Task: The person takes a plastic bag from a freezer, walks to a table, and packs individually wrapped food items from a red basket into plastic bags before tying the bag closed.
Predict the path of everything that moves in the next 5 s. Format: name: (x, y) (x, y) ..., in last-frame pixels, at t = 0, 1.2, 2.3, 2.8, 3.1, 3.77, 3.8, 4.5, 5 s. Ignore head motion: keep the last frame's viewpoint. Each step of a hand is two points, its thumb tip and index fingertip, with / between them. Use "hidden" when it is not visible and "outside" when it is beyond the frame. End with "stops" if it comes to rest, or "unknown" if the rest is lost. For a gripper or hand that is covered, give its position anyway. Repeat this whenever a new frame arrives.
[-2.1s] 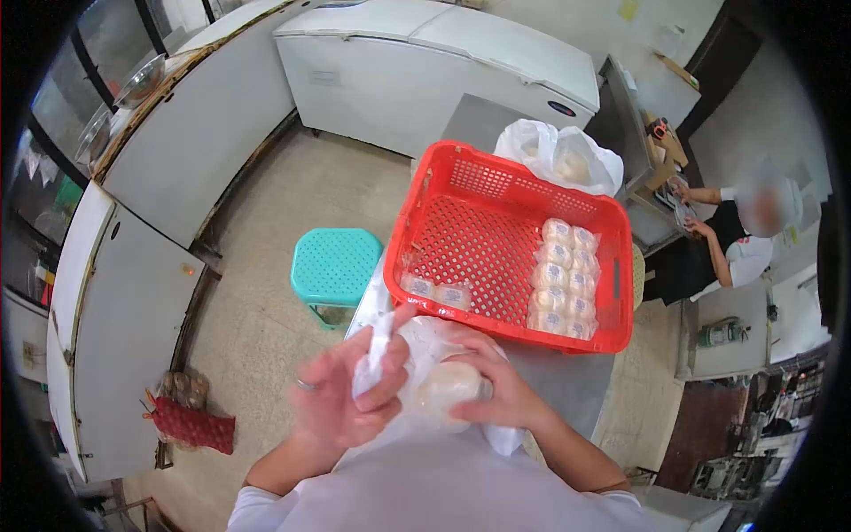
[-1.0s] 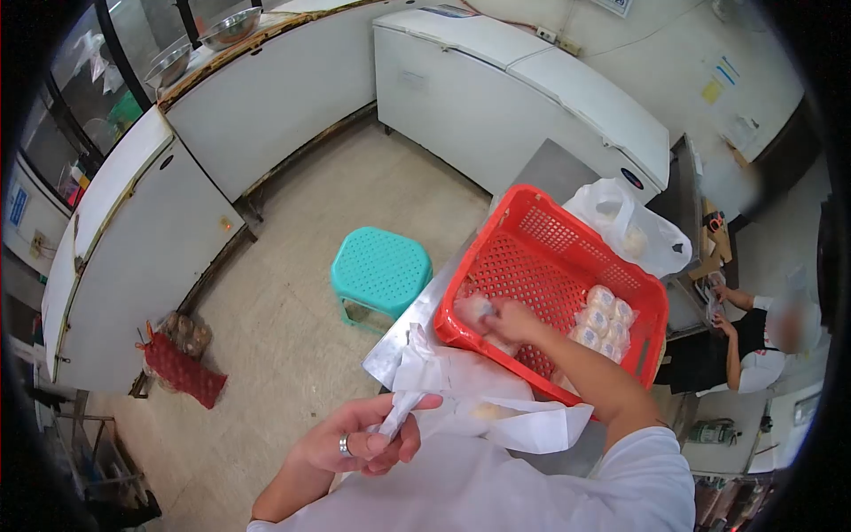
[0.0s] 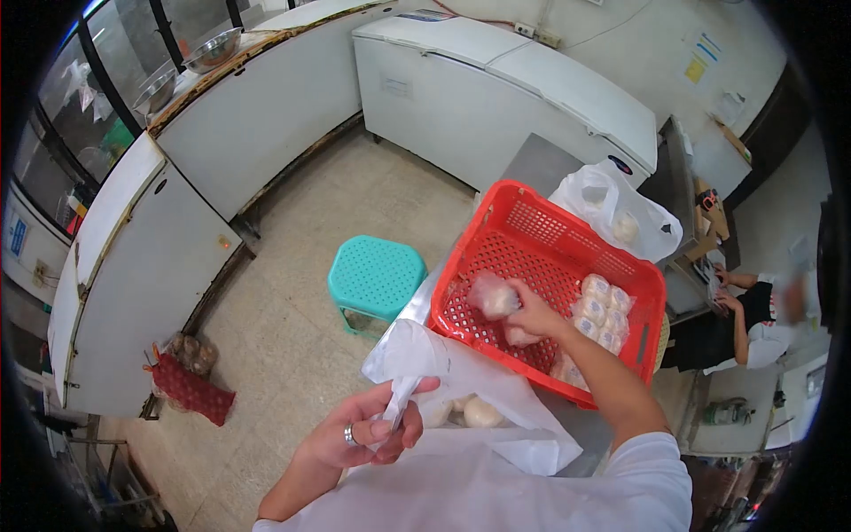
white plastic bag: (468, 396) (521, 428) (532, 411) (546, 426) (540, 426) (550, 424) (548, 424) (533, 420) (527, 424)
handful of wrapped buns: (594, 332) (594, 332) (607, 349) hidden hidden hidden hidden hidden hidden
handful of wrapped buns: (593, 297) (593, 297) (593, 297) (593, 297) (593, 297) (593, 297) (593, 297) (569, 329) (477, 414)
wrapped white bun: (574, 376) (574, 376) (574, 376) (574, 376) (574, 376) (577, 357) (577, 356) (574, 376) (574, 376)
left hand: (381, 426)/(431, 381) (412, 411)/(471, 362) (445, 380)/(500, 351) (429, 392)/(500, 364) (420, 412)/(488, 379) (436, 416)/(492, 379) (435, 416)/(490, 379) (449, 412)/(489, 370) (432, 367)/(507, 351)
right hand: (504, 321)/(502, 283) (595, 448)/(590, 431) (604, 382)/(594, 307) (596, 349)/(602, 350) (581, 370)/(605, 368) (560, 360)/(569, 330) (563, 353)/(572, 323) (560, 329)/(575, 300) (482, 443)/(468, 402)

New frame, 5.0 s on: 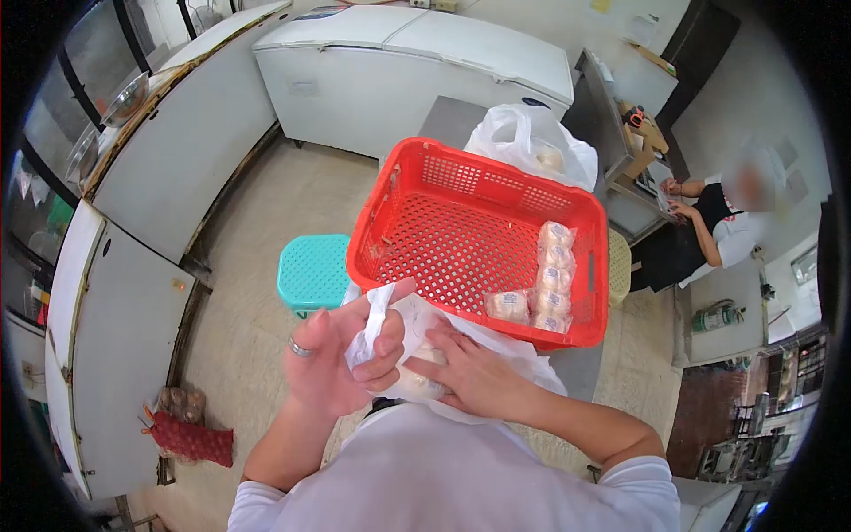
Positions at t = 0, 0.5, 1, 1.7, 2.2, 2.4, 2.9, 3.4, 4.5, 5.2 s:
white plastic bag: (445, 356) (448, 360) (460, 378) (432, 362) (475, 358) (497, 352) (492, 345) (482, 340) (459, 371) (468, 372)
handful of wrapped buns: (425, 370) (439, 355) hidden hidden hidden hidden hidden hidden hidden hidden
wrapped white bun: (507, 306) (507, 306) (503, 306) (391, 337) hidden hidden hidden hidden hidden hidden
handful of wrapped buns: (552, 299) (552, 299) (552, 299) (552, 299) (552, 299) (552, 299) (554, 278) (552, 265) (529, 308) (477, 379)
left hand: (312, 309)/(409, 287) (257, 344)/(351, 298) (353, 420)/(410, 349) (296, 334)/(360, 290) (370, 386)/(400, 321) (382, 395)/(408, 333) (410, 402)/(431, 345) (403, 396)/(420, 338) (332, 376)/(403, 307) (417, 408)/(423, 363)
right hand: (441, 398)/(405, 357) (566, 410)/(573, 399) (506, 314)/(500, 288) (523, 347)/(534, 310) (589, 355)/(591, 347) (575, 283)/(577, 288) (537, 293)/(565, 272) (531, 295)/(554, 268) (543, 351)/(512, 257) (539, 335)/(549, 322)

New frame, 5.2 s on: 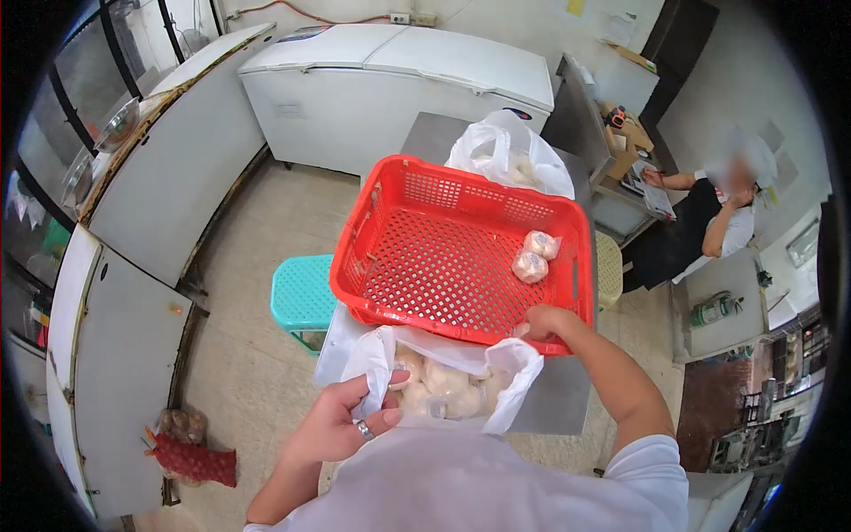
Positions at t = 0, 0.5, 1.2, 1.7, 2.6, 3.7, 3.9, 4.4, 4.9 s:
white plastic bag: (445, 383) (449, 374) (460, 361) (461, 351) (456, 356) (408, 384) (445, 392) (499, 470) (498, 466)
wrapped white bun: (531, 267) (511, 279) (554, 173) (530, 163) (518, 159) hidden hidden hidden hidden
left hand: (397, 419)/(402, 375) (401, 388)/(386, 380) (392, 329)/(375, 332) (432, 345)/(406, 356) (433, 363)/(418, 364) (333, 369)/(320, 365) (355, 388)/(356, 371) (455, 448)/(472, 444) (467, 449)/(468, 423)
right hand: (528, 344)/(538, 330) (500, 294)/(516, 256) (567, 164)/(549, 162) (486, 175)/(488, 154) (525, 254)/(533, 240) (514, 374)/(524, 378) (579, 386)/(574, 387) (495, 473)/(496, 455) (465, 473)/(463, 467)

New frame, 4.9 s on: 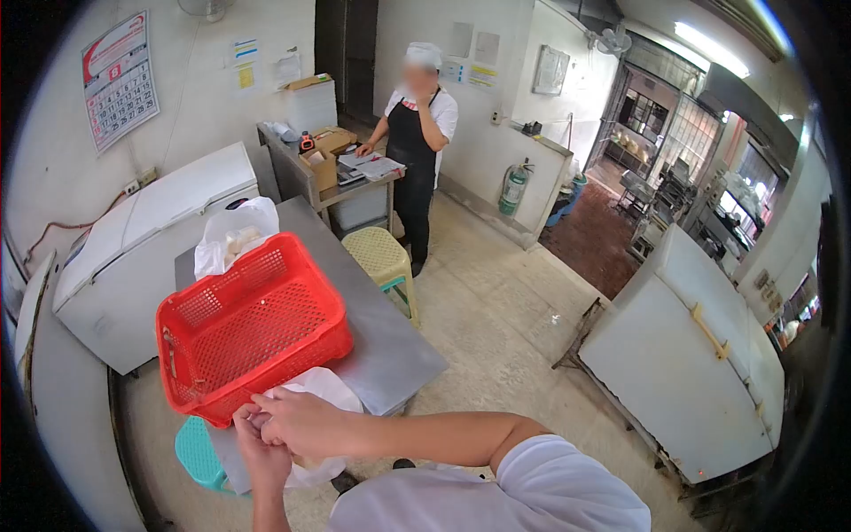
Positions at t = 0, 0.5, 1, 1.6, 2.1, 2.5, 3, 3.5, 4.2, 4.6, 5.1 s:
white plastic bag: (316, 426) (276, 436) (274, 427) (263, 424) (274, 426) (268, 422) (275, 420) (267, 422) (295, 422) (337, 414) (308, 375)
left hand: (287, 430)/(260, 409) (271, 442)/(263, 432) (264, 427)/(256, 428) (265, 418)/(263, 416) (260, 404)/(253, 403) (282, 422)/(277, 420) (284, 428)/(278, 422) (275, 414)/(266, 413) (248, 383)/(242, 379) (207, 295)/(199, 291) (200, 249)/(184, 255)
right hand: (287, 443)/(283, 440) (263, 411)/(272, 405) (267, 412)/(266, 417) (265, 384)/(263, 382) (280, 402)/(287, 402) (275, 406)/(269, 401) (292, 419)/(290, 414) (285, 408)/(284, 412) (303, 430)/(303, 418) (329, 408)/(338, 399) (331, 371)/(329, 366)

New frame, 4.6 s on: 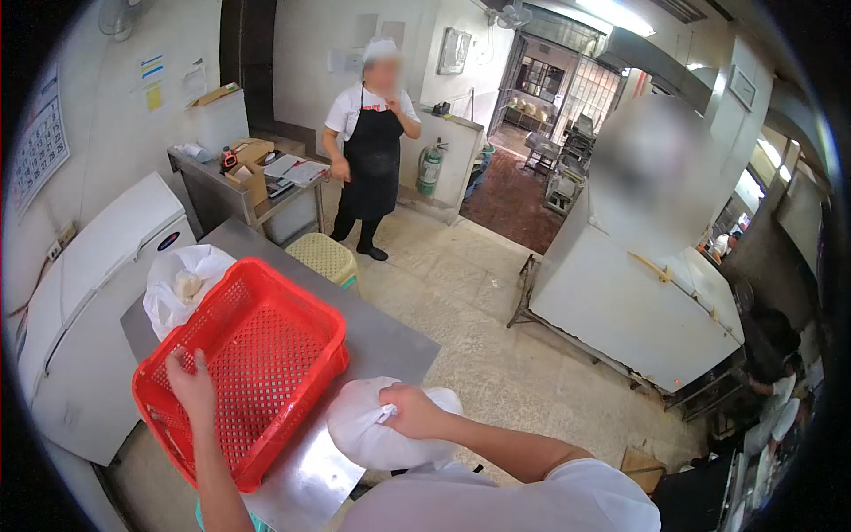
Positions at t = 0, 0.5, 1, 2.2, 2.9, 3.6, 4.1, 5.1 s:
white plastic bag: (388, 426) (346, 401) (367, 381) (235, 247) (214, 264) stops
white plastic bag: (183, 286) (184, 279) (189, 272) (115, 409) outside (379, 490) (358, 441) (356, 450)
left hand: (195, 353)/(183, 351) (164, 302)/(146, 314) (136, 240)/(142, 239) unknown
right hand: (381, 422)/(387, 411) (367, 387)/(365, 382) (401, 358)/(404, 350) (235, 218)/(237, 211) (260, 500)/(224, 479) (388, 362)/(387, 366) (393, 335)/(394, 338) (369, 436)/(359, 434)

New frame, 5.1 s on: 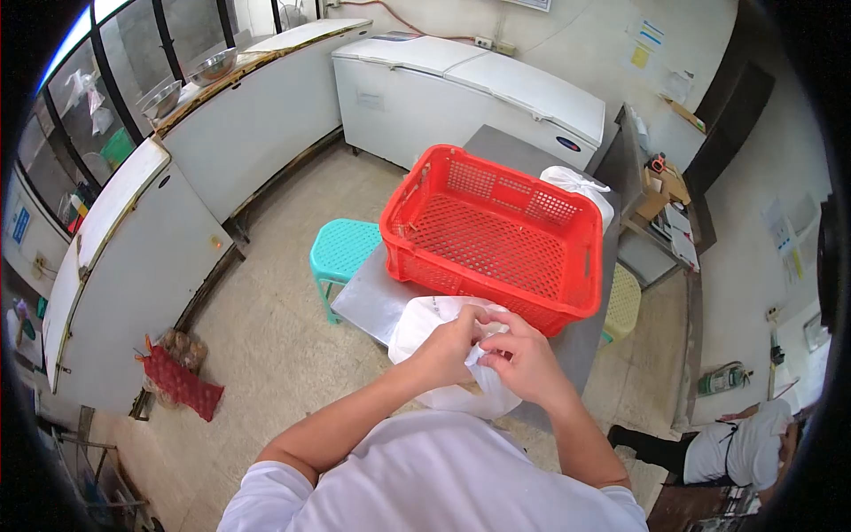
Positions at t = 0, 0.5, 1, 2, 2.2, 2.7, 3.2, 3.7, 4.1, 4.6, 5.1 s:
white plastic bag: (455, 354) (461, 353) (469, 353) (459, 345) (461, 345) (461, 345) (457, 347) (451, 347) (445, 341) (401, 352) hidden
left hand: (476, 362)/(482, 319) (459, 370)/(462, 360) (437, 357)/(431, 358) (472, 345)/(470, 337) (470, 342)/(476, 333) (467, 342)/(473, 333) (473, 346)/(474, 338) (418, 334)/(412, 322) (414, 345)/(427, 354) (327, 412)/(330, 409) (273, 437)/(278, 436)
right hand: (486, 354)/(487, 343) (487, 350)/(493, 351) (531, 340)/(529, 336) (492, 340)/(492, 332) (495, 328)/(500, 324) (483, 344)/(482, 334) (485, 338)/(482, 342) (491, 338)/(498, 329) (477, 331)/(484, 325) (408, 349)/(424, 311) (278, 419)/(283, 418)

